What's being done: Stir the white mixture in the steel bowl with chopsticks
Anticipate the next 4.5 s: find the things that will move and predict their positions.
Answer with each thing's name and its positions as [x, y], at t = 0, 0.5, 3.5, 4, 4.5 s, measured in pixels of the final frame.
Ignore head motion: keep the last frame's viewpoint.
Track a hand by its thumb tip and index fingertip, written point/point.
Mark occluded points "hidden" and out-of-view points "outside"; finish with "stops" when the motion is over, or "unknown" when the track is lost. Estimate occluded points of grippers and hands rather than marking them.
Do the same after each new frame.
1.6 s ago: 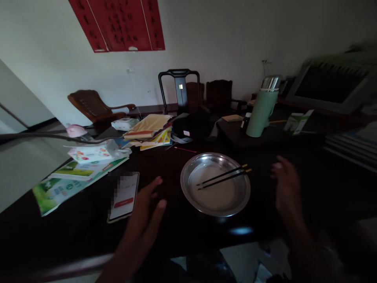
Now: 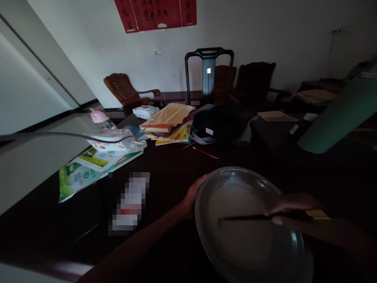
pair of black chopsticks with gold ends: [273, 217] [292, 234] [268, 207] [281, 219] [292, 224]
left hand: [206, 176]/[215, 182] [206, 175]/[216, 177] [215, 173]/[215, 166] unknown
right hand: [275, 223]/[267, 220] [295, 237]/[285, 236] [278, 210]/[276, 212] [287, 217]/[288, 221] [298, 218]/[300, 224]

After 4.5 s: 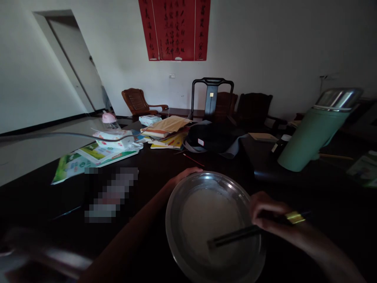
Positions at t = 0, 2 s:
pair of black chopsticks with gold ends: [257, 230] [259, 205]
right hand: [256, 218]/[259, 225] [256, 194]/[264, 208]

